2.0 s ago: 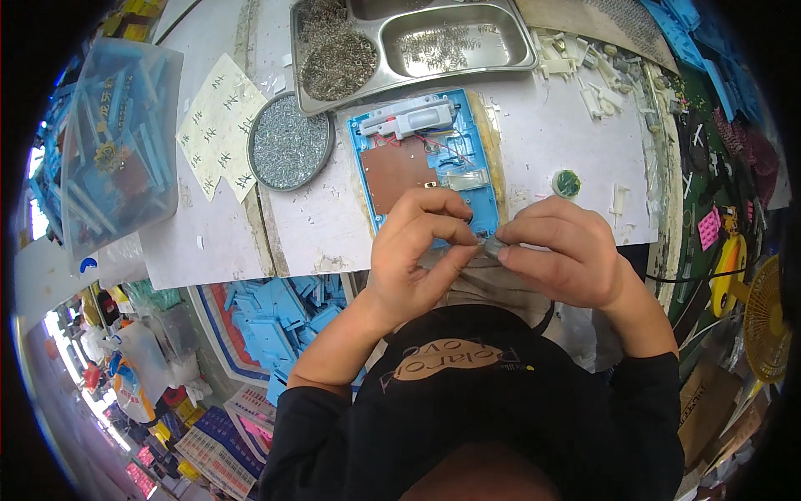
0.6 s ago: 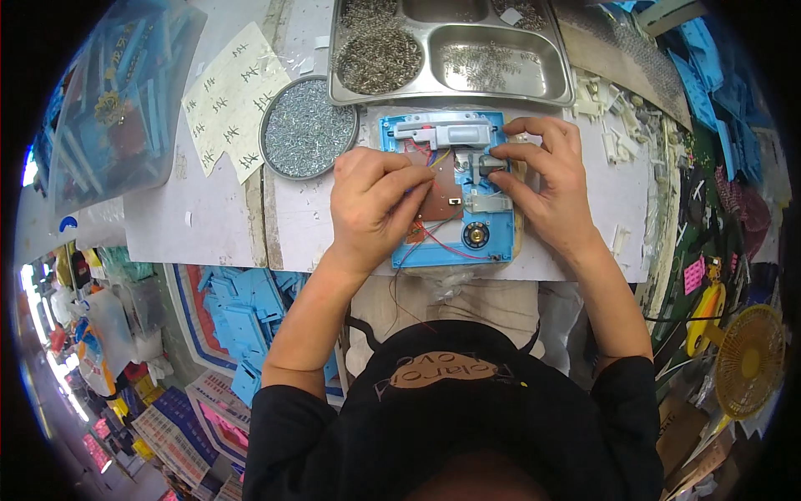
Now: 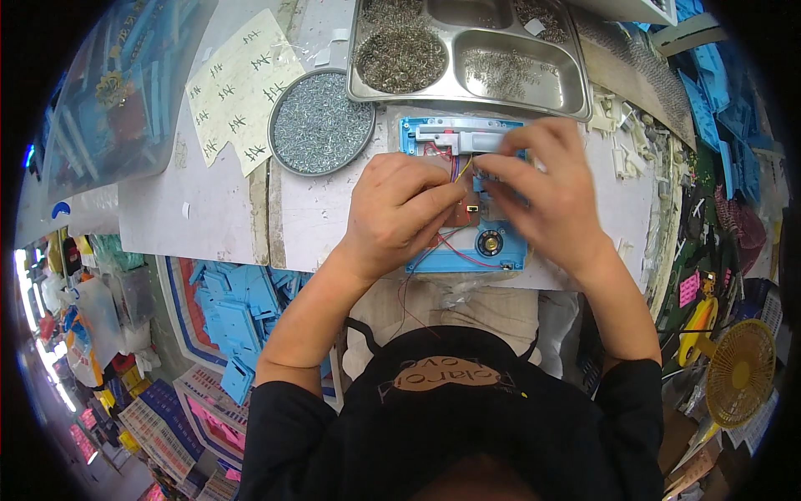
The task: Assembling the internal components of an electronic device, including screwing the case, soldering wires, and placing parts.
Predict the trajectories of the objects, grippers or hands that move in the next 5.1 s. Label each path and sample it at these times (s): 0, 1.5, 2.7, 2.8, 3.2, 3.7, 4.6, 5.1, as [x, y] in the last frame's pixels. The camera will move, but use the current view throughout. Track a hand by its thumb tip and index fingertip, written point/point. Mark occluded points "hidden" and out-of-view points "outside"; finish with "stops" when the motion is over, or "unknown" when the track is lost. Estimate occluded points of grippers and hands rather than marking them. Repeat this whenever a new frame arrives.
black soldering iron: hidden [721, 237] [706, 246] [717, 262] [693, 304] [635, 262] [583, 203] [592, 254]
thin colored wires: [462, 169] hidden hidden hidden hidden [487, 167] [491, 171] [493, 173]
left hand: [445, 204]/[459, 190] [455, 162]/[460, 149] [465, 173]/[464, 166] [464, 173]/[463, 165] [475, 174]/[476, 167] [478, 172]/[475, 164] [478, 178]/[481, 171] [481, 182]/[485, 173]
right hand: [498, 182]/[497, 163] [477, 172]/[482, 163] [726, 252]/[725, 247] [726, 271]/[724, 260] [697, 295]/[703, 291] [619, 266]/[638, 253] [545, 221]/[570, 176] [577, 260]/[595, 240]

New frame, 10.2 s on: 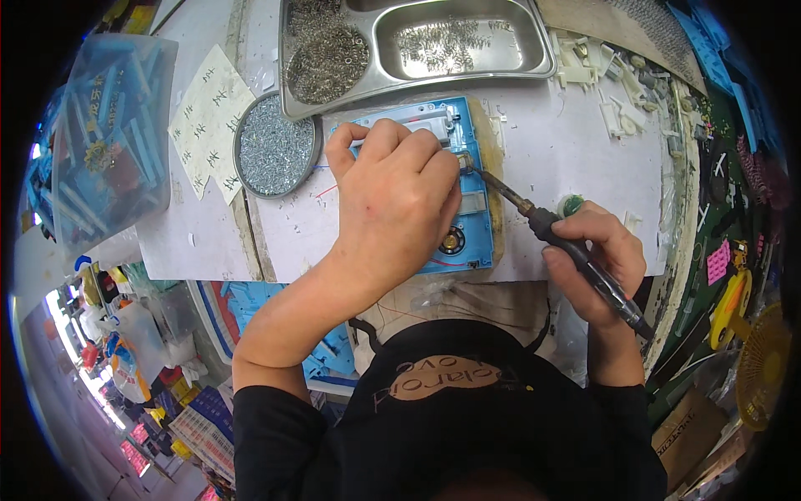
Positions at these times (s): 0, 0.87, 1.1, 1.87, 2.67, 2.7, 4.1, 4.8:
black soldering iron: [559, 240] [561, 242] [556, 239] [571, 240] [583, 217] [583, 212] hidden [456, 120]
left hand: [443, 177]/[444, 177] [446, 179]/[445, 178] [446, 179]/[445, 178] [440, 176]/[441, 177] [364, 191]/[356, 186] [369, 186]/[361, 181] [459, 154]/[451, 148] [417, 164]/[413, 153]
right hand: [542, 251]/[559, 226] [541, 252]/[558, 227] [540, 251]/[554, 226] [553, 253]/[573, 224] [574, 227]/[582, 209] [575, 223]/[584, 205] [512, 132]/[526, 89] [431, 161]/[425, 95]

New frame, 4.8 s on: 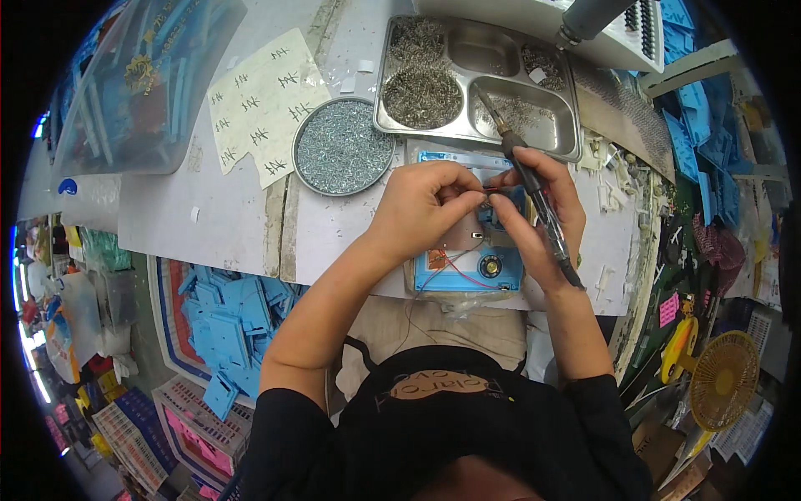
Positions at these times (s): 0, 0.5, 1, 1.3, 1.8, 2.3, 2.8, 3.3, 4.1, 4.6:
black soldering iron: [527, 175] [522, 170] [524, 168] [553, 195] [555, 257] [547, 254] [545, 251] [552, 252] [546, 245] [547, 244]
left hand: [476, 200]/[472, 190] [473, 195]/[470, 188] [476, 193]/[473, 186] [469, 198]/[464, 194] [467, 199]/[461, 197] [465, 198]/[459, 195] [465, 197]/[460, 194] [468, 199]/[459, 197] [461, 194]/[456, 188] [460, 192]/[457, 186]
right hand: [497, 199]/[513, 152] [492, 190]/[507, 145] [494, 190]/[512, 146] [521, 210]/[541, 175] [538, 261]/[558, 243] [528, 258]/[546, 242] [525, 256]/[541, 240] [537, 257]/[550, 239] [531, 246]/[544, 230] [531, 248]/[545, 230]

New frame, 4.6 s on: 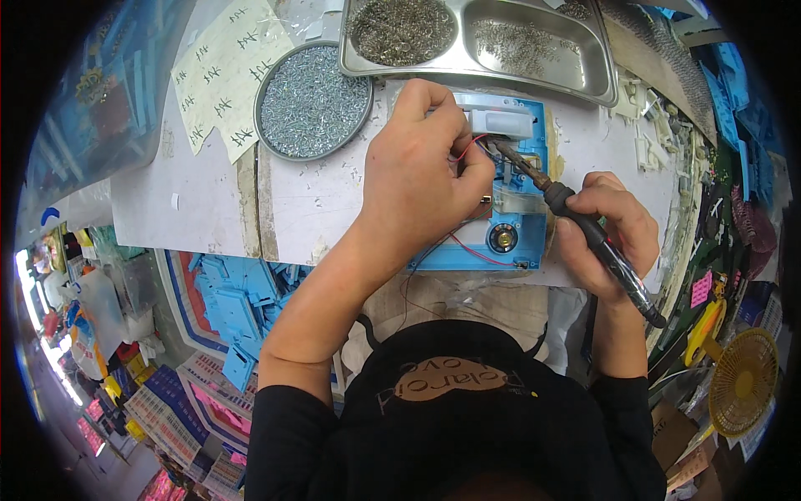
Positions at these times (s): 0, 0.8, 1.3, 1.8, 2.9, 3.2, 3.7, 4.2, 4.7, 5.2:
black soldering iron: [577, 218] [597, 237] [621, 240] [620, 204] [605, 268] [600, 266] [602, 265] [622, 269] [604, 268] [604, 268]
left hand: [463, 145]/[457, 138] [472, 150]/[461, 145] [477, 162]/[474, 146] [501, 189]/[504, 181] [482, 219]/[492, 210] [483, 219]/[495, 211] stops
right hand: [556, 221]/[576, 200] [578, 242]/[599, 220] [603, 247]/[626, 225] [590, 227]/[618, 188] [595, 283]/[596, 260] [591, 280]/[589, 258] [594, 280]/[593, 257] [611, 288]/[615, 261] [595, 279]/[594, 257] [596, 280]/[597, 256]

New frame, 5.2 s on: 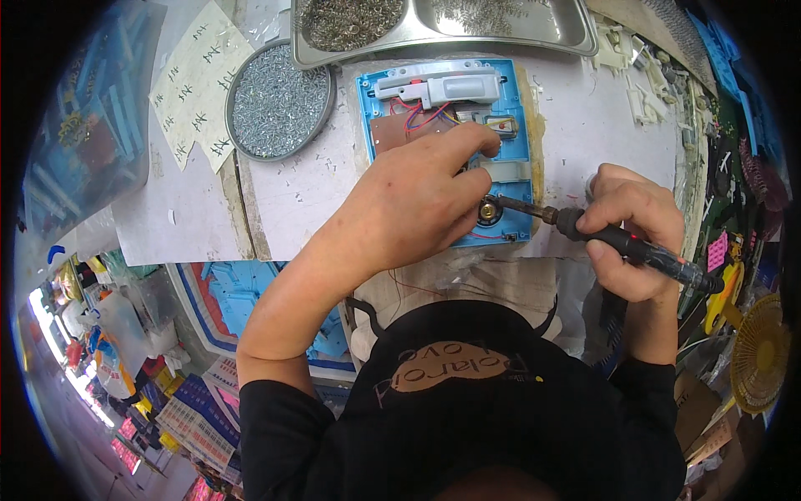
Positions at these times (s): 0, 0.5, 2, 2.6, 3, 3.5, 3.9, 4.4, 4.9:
black soldering iron: [602, 234] [671, 260] hidden hidden hidden hidden hidden hidden hidden
left hand: [467, 197]/[474, 189] [462, 198]/[468, 189] [457, 181]/[468, 156] [470, 154]/[480, 129] [472, 154]/[487, 128] [474, 159]/[487, 128] [470, 158]/[482, 129] [475, 162]/[507, 129] [470, 166]/[508, 130]
right hand: [594, 249]/[592, 221] [673, 283]/[677, 250] [503, 129]/[531, 125] [509, 130]/[520, 125] [507, 126]/[527, 122] [513, 117]/[529, 133] [513, 128]/[525, 125] [528, 120]/[531, 133] [520, 124]/[527, 133]

